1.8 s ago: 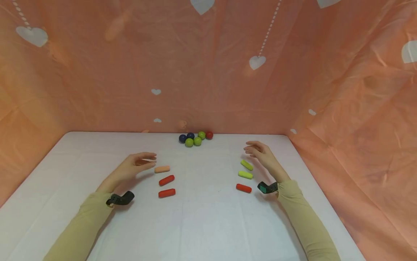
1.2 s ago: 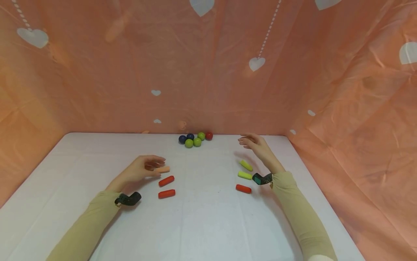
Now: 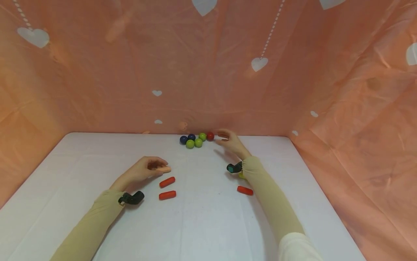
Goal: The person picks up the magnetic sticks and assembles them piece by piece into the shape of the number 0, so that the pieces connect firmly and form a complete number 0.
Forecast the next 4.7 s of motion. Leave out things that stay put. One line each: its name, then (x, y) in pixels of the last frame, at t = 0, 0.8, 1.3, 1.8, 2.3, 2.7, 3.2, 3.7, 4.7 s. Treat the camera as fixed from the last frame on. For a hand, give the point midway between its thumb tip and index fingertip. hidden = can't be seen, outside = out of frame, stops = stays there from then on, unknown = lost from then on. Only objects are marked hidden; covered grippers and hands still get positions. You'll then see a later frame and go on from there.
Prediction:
peach magnetic stick: (164, 170) (163, 170) (163, 169) (163, 169) (178, 156) (191, 158) (199, 161) stops
red magnetic ball: (210, 136) (210, 136) (211, 139) (214, 142) (220, 145) (217, 154) (210, 160) stops
left hand: (163, 170) (163, 170) (163, 170) (164, 169) (177, 157) (192, 159) (198, 161) (197, 160) (175, 141)
right hand: (213, 137) (207, 136) (207, 140) (211, 142) (217, 146) (213, 155) (206, 161) stops

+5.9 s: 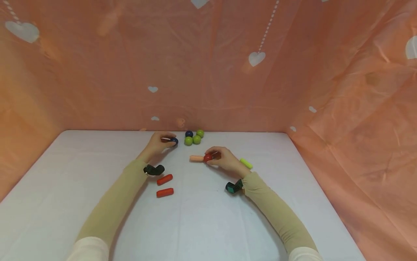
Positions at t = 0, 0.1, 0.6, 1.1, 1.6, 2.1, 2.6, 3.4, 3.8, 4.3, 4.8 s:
dark blue magnetic ball: (175, 141) (176, 145) (184, 157) stops
red magnetic stick: (165, 179) (165, 179) (165, 179) (165, 179) (165, 179) (165, 179) (165, 179) (174, 169) (181, 167) (186, 166) (186, 166)
left hand: (173, 140) (174, 143) (182, 155) (184, 155) (179, 154) (160, 165) (162, 178) (172, 169) (177, 166) (182, 166) (184, 166)

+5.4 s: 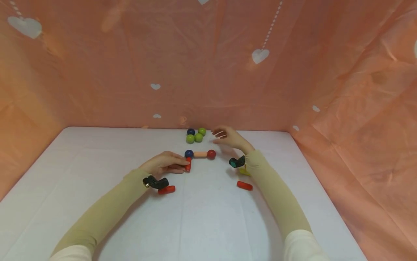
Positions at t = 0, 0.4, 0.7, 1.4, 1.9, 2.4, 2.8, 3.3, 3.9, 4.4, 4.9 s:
green magnetic ball: (202, 131) (202, 131) (201, 132) (207, 135) (209, 135) (206, 162) (200, 173) (192, 175) (189, 176) stops
right hand: (210, 137) (205, 129) (201, 131) (201, 135) (203, 134) (200, 164) (196, 174) (190, 175) (187, 176) (197, 167) (210, 149)

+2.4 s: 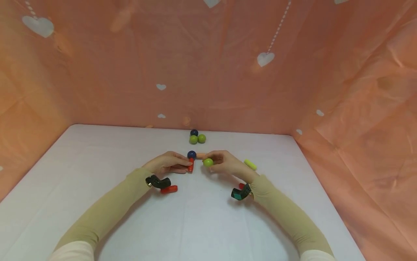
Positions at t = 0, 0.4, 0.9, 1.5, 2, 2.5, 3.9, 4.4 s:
green magnetic ball: (208, 163) (202, 174) (195, 175) (191, 176) (191, 176) (191, 176) (192, 171) (192, 171)
left hand: (188, 165) (188, 165) (189, 166) (189, 165) (188, 166) (188, 164) (185, 160) (170, 176)
right hand: (203, 164) (198, 174) (192, 175) (190, 176) (200, 167) (213, 150) stops

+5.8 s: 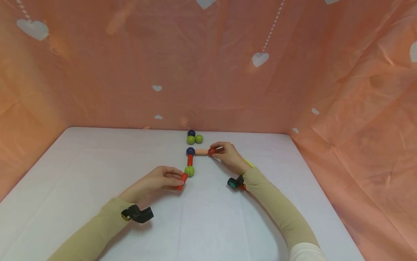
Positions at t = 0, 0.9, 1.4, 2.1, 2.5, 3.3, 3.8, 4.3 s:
green magnetic ball: (199, 139) (199, 139) (199, 139) (199, 139) (199, 139) (199, 139) (201, 136) (198, 167)
right hand: (208, 152) (208, 152) (208, 152) (202, 134) (195, 135) (195, 138) (197, 136) (195, 166)

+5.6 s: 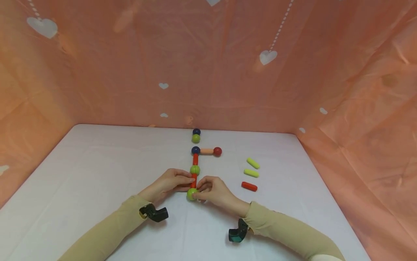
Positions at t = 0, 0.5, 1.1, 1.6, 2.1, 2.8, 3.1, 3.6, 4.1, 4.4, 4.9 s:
red magnetic stick: (250, 186) (250, 186) (250, 186) (250, 186) (250, 186) (250, 186) (250, 185) (247, 182) (221, 186) (211, 192) (205, 194)
left hand: (191, 179) (190, 179) (191, 183) (187, 193) stops
right hand: (192, 193) (194, 194) (194, 195) (194, 195) (219, 178) (246, 185) (245, 187) (242, 185) (217, 189) (206, 194) (201, 196)

